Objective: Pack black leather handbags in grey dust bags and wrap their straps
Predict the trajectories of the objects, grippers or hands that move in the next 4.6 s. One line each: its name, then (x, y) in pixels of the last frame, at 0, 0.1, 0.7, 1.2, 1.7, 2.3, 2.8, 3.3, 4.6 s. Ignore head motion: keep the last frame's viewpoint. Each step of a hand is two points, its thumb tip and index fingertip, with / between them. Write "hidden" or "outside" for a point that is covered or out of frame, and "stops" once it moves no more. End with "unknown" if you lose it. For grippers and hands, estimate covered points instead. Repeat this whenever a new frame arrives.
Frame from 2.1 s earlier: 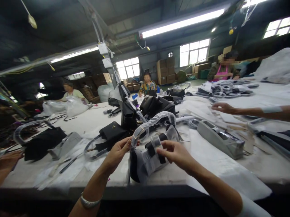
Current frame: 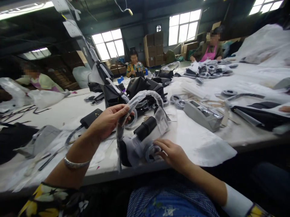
black handbag wrapped in white tissue: (143, 136) (144, 137) (144, 138) (141, 143) (141, 144) (144, 143) (145, 135) (144, 134) (143, 141)
coiled strap in plastic wrap: (152, 153) (150, 157) (146, 155) (150, 122) (136, 115) (137, 113) (134, 112) (134, 111) (136, 118)
brown cardboard strip: hidden hidden hidden hidden hidden hidden hidden (167, 120) (147, 122)
left hand: (131, 107)/(132, 112) (132, 107)/(133, 111) (129, 107)/(131, 112) (131, 110)/(134, 109) (132, 110)/(130, 109) (127, 112)/(131, 109) (131, 111)/(131, 108) (128, 110)/(126, 106) (133, 111)/(134, 107)
right hand: (159, 152)/(154, 145) (159, 158)/(151, 155) (153, 156)/(149, 156) (150, 124)/(147, 124) (135, 113)/(130, 116) (133, 108)/(130, 113) (162, 107)/(158, 112) (169, 122)/(169, 119) (160, 129)/(154, 126)

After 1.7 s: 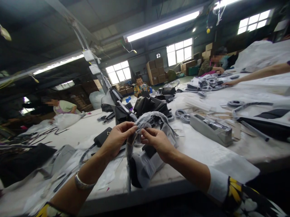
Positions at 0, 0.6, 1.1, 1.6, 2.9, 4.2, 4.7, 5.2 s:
black handbag wrapped in white tissue: (149, 158) (152, 157) (152, 149) (151, 148) (150, 155) hidden (151, 153) (145, 161)
brown cardboard strip: hidden hidden hidden (175, 135) (153, 137) hidden (131, 126) (146, 133)
right hand: (142, 129)/(138, 133) (140, 126)/(138, 130) (166, 122)/(164, 127) (177, 137)/(177, 134) (165, 143)/(160, 141) (145, 135)/(143, 131) (145, 133)/(144, 131) (150, 137)/(145, 132)

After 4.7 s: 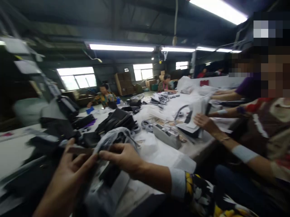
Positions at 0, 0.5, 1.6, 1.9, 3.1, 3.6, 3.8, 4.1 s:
black handbag wrapped in white tissue: (109, 181) (96, 200) (102, 194) (107, 189) hidden hidden hidden (99, 207)
brown cardboard strip: (81, 150) (101, 157) (91, 152) (93, 151) hidden hidden hidden hidden
left hand: (97, 153)/(75, 141) (95, 155)/(100, 148) (96, 153)/(99, 147) (99, 152)/(99, 145) (97, 174)/(91, 155) unknown
right hand: (98, 157)/(100, 153) (106, 161)/(101, 155) (101, 158)/(102, 158) (101, 157)/(104, 158) unknown

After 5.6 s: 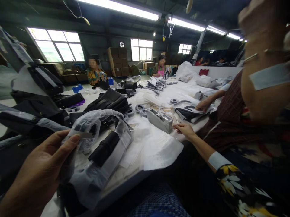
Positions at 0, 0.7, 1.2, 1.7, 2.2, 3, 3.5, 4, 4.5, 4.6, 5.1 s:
black handbag wrapped in white tissue: (103, 158) (103, 154) (102, 166) (102, 166) (103, 166) (102, 167) (101, 168) (100, 167) (101, 168) (101, 169) (103, 171)
coiled strap in plastic wrap: (87, 136) (97, 129) (107, 127) (107, 127) (105, 128) (106, 129) (105, 129) (104, 129) (102, 127) (102, 128) (104, 130)
piece of clear tape: (173, 126) (153, 121) (83, 141) (85, 141) (87, 144) hidden hidden hidden hidden hidden hidden
left hand: (86, 139)/(77, 131) (82, 137)/(83, 132) (83, 139)/(84, 135) (78, 141)/(86, 136) (81, 136)/(86, 136) (85, 138)/(89, 136) (85, 137)/(89, 137) (85, 137)/(89, 137) (84, 137)/(86, 137) (83, 137)/(85, 137) (65, 143)/(81, 134)
right hand: (172, 124)/(173, 127) (161, 129)/(159, 127) (81, 142)/(88, 148) (85, 139)/(99, 147) (91, 142)/(91, 146) (93, 143)/(95, 139) (94, 141)/(94, 139) (94, 140)/(96, 137) (90, 140)/(93, 134) (91, 138)/(92, 134) (83, 132)/(83, 136)

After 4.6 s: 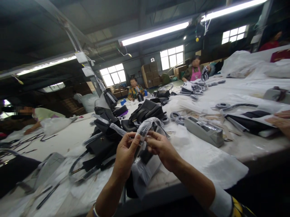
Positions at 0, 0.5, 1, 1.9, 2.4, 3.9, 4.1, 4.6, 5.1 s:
black handbag wrapped in white tissue: (145, 168) (148, 170) (152, 174) (160, 173) (154, 175) (146, 162) stops
coiled strap in plastic wrap: (144, 133) (142, 132) (131, 127) (135, 128) (146, 140) (146, 133) stops
brown hang tag with string: hidden hidden hidden hidden hidden hidden (209, 105) (178, 117) (171, 134)
left hand: (140, 136)/(138, 136) (130, 138)/(136, 134) (127, 155)/(128, 146) (137, 139)/(131, 129) (111, 165)/(112, 164) unknown
right hand: (144, 137)/(142, 135) (138, 132)/(137, 136) (128, 121)/(128, 125) (133, 129)/(133, 130) (148, 135)/(145, 137) (204, 110)/(205, 109) (206, 99)/(206, 101) (177, 104)/(177, 108) (167, 129)/(165, 123)

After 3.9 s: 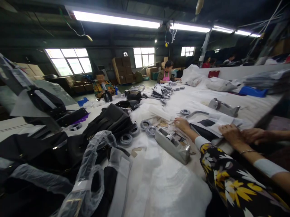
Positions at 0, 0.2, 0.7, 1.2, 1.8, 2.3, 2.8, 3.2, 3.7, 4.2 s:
brown hang tag with string: hidden (178, 117) (145, 172) outside outside outside outside outside outside outside
right hand: (172, 120)/(173, 118) (175, 110)/(175, 112) (144, 149)/(145, 149) (122, 208)/(125, 174) outside/(111, 198) outside/(107, 197) outside outside outside outside

